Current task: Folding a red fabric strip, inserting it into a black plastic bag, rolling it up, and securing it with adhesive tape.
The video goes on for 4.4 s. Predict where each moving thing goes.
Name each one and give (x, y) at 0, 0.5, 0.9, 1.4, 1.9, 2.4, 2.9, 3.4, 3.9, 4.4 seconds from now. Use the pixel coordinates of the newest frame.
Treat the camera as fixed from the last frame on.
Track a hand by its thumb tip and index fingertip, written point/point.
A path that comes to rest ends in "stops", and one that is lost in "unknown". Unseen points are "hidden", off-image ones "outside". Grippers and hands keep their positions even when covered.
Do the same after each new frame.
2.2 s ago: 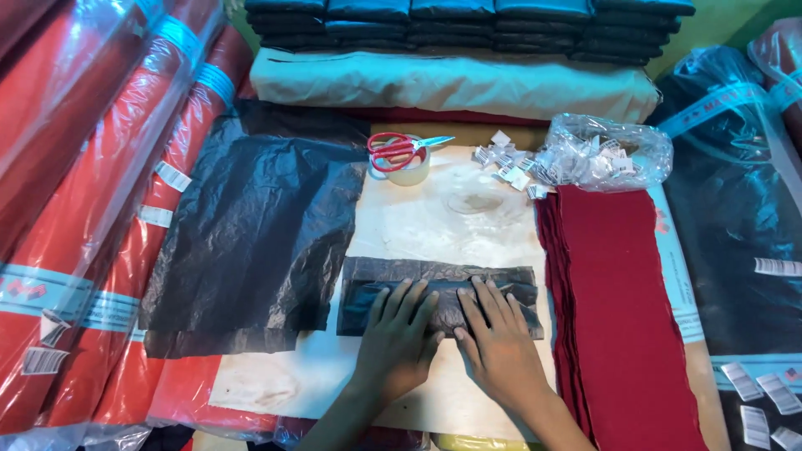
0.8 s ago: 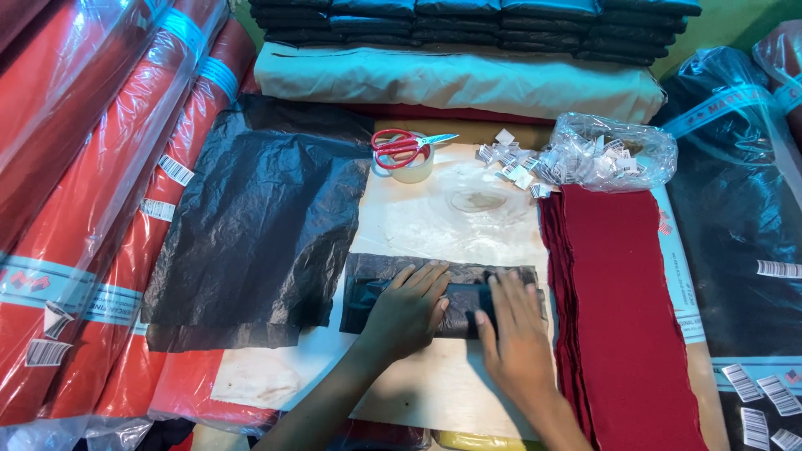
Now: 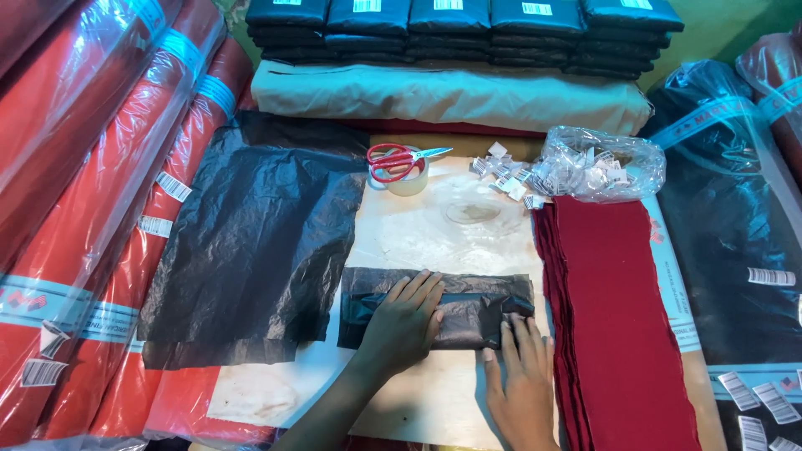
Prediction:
left hand: (443, 315)/(443, 281) (442, 314)/(445, 284) (441, 316)/(444, 285) (440, 316)/(443, 285) (439, 316)/(444, 285) (439, 316)/(442, 286) (441, 315)/(443, 284) (443, 314)/(442, 283) (428, 313)/(432, 280) (430, 348)/(425, 307)
right hand: (490, 354)/(503, 323) (528, 344)/(530, 317) (531, 333)/(535, 305) (520, 327)/(542, 288) (525, 326)/(531, 291) (535, 327)/(543, 289) (452, 345)/(464, 301) (464, 326)/(486, 290) (454, 331)/(471, 288) (455, 330)/(473, 289)

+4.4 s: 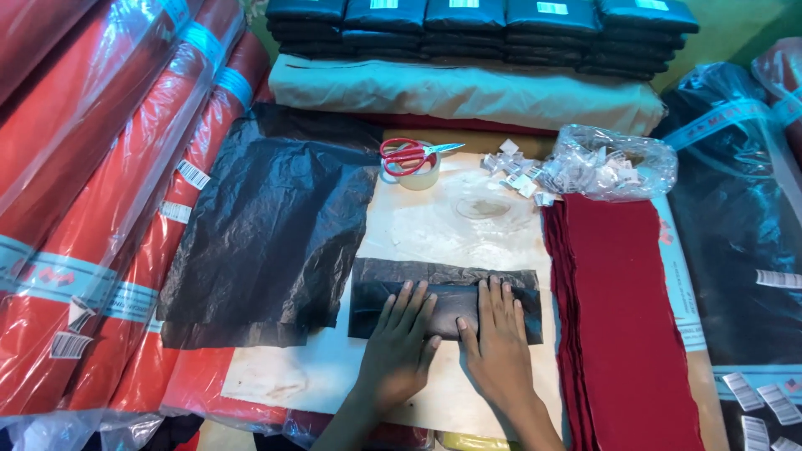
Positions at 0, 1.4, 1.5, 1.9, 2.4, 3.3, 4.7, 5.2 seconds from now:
black plastic-wrapped package: (445, 302) (447, 268) (447, 264) (444, 260) (440, 265) (453, 281) (449, 300) (447, 301)
left hand: (439, 337)/(436, 297) (422, 259)/(425, 258) (421, 257)/(416, 257) (441, 267)/(444, 235) (423, 291)/(416, 243) (434, 280)/(441, 267) (443, 318)/(439, 279) (352, 319)/(348, 292)
right hand: (463, 321)/(483, 282) (474, 263)/(466, 252) (473, 261)/(470, 252) (452, 272)/(447, 237) (448, 294)/(459, 244) (475, 278)/(462, 261) (458, 328)/(456, 296) (431, 323)/(434, 285)

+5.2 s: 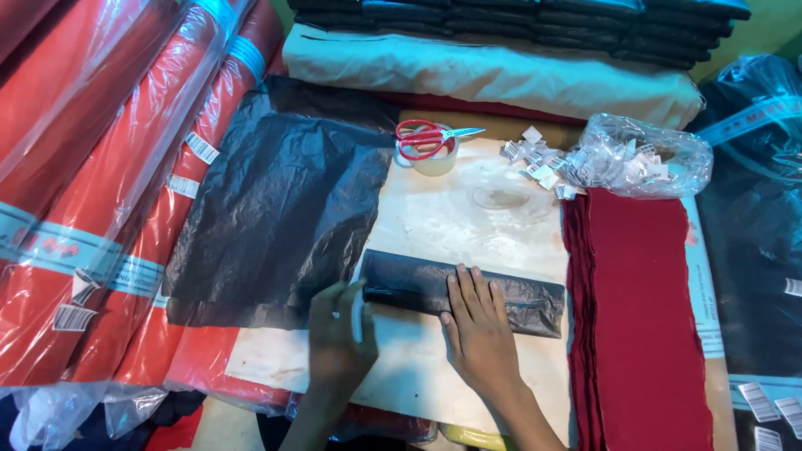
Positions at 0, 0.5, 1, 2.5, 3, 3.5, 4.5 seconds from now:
red-handled scissors: (434, 138) (434, 138) (434, 138) (434, 138) (454, 160) (468, 198) (525, 225)
roll of clear adhesive tape: (434, 155) (434, 155) (434, 155) (434, 155) (432, 147) (448, 177) (444, 178)
left hand: (364, 307)/(360, 279) (364, 297)/(365, 287) (352, 296)/(355, 290) (473, 161)/(445, 104) (450, 169)/(463, 132) (477, 207)/(476, 174) (469, 202)/(457, 170)
right hand: (445, 315)/(449, 276) (445, 315)/(449, 276) (444, 315)/(449, 275) (468, 329)/(479, 308) (477, 324)/(483, 304) (485, 321)/(490, 303) (499, 317)/(494, 306)

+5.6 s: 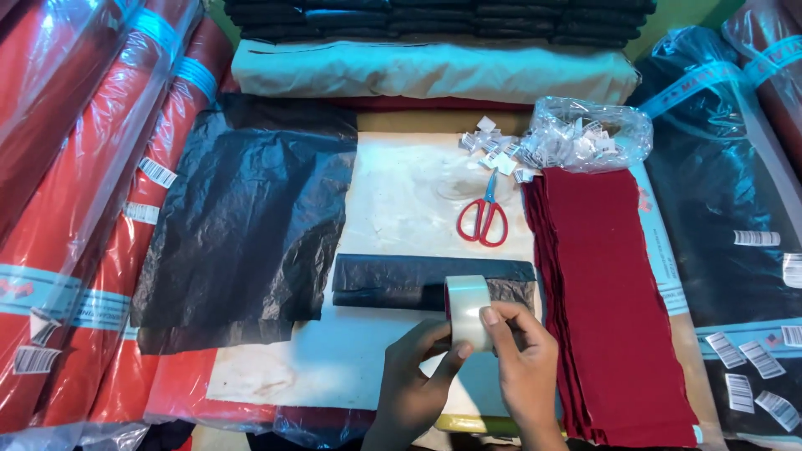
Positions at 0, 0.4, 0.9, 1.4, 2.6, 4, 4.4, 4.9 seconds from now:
roll of clear adhesive tape: (467, 312) (456, 329) (458, 332) (468, 333) (475, 331) (445, 325) (441, 321) (433, 321)
left hand: (468, 344)/(467, 323) (456, 333)/(460, 324) (455, 348)/(453, 359) (460, 349)/(464, 353) (473, 357)/(477, 344) (462, 365)/(466, 336) (463, 360)/(459, 331) (457, 355)/(449, 324)
right hand: (489, 312)/(480, 318) (475, 333)/(462, 314) (483, 348)/(473, 321) (488, 361)/(482, 328) (499, 365)/(489, 323) (487, 358)/(490, 359) (497, 358)/(503, 363) (479, 344)/(475, 338)

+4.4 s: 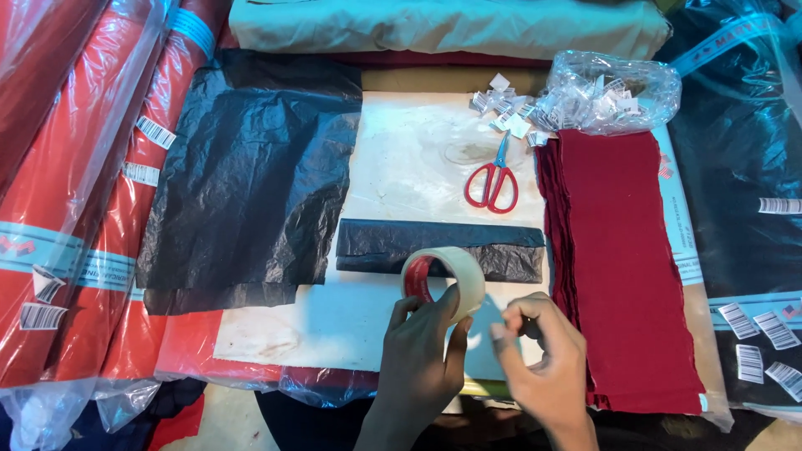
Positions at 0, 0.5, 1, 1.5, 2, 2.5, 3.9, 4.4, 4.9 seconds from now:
roll of clear adhesive tape: (444, 284) (436, 284) (425, 281) (454, 330) (457, 328) (453, 339) (464, 334) (483, 330) (488, 328)
left hand: (466, 323)/(461, 295) (459, 319)/(452, 288) (444, 319)/(440, 287) (470, 369)/(441, 297) (491, 349)/(460, 289) (471, 323)/(467, 301) (465, 299)/(445, 292) (488, 305)/(483, 266) (493, 305)/(487, 265)
right hand: (500, 323)/(507, 327) (482, 308)/(479, 302) (462, 314)/(463, 310) (490, 329)/(484, 315) (491, 324)/(490, 318) (480, 290)/(478, 292) (493, 271)/(492, 276) (507, 266)/(502, 271) (521, 239)/(520, 242)

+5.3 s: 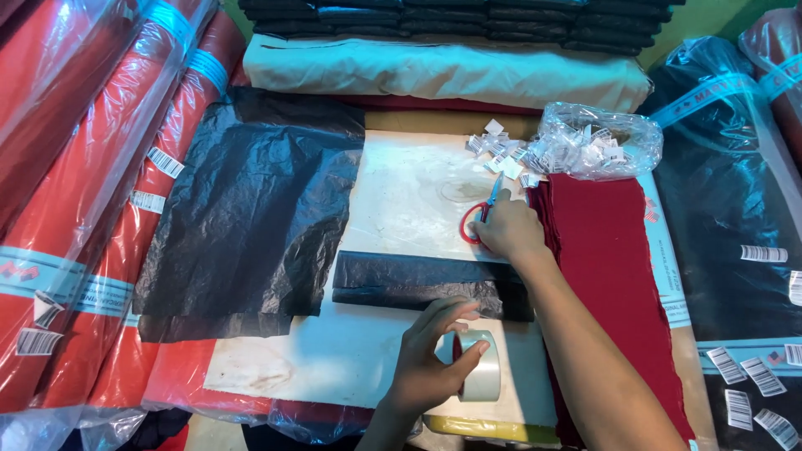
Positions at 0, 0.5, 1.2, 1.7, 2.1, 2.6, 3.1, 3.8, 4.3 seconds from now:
red-handled scissors: (486, 213) (548, 252) (568, 363) (567, 357) (569, 358) (576, 359) (586, 344) (503, 221) (488, 215)
roll of clear adhesive tape: (476, 366) (474, 370) (476, 374) (475, 375) (475, 375) (475, 378) (475, 379) (409, 270) (392, 194)
left hand: (484, 344)/(478, 303) (485, 354)/(482, 314) (489, 356)/(493, 322) (489, 360)/(495, 320) (490, 360)/(494, 321) (489, 362)/(491, 317) (487, 364)/(485, 304) (440, 291)/(482, 256) (412, 217)/(451, 187)
right hand: (474, 222)/(503, 205) (545, 274)/(538, 217) (564, 383)/(534, 330) (566, 377)/(535, 329) (564, 379)/(543, 331) (573, 386)/(554, 331) (566, 369)/(560, 325) (506, 232)/(502, 205) (493, 231)/(492, 215)

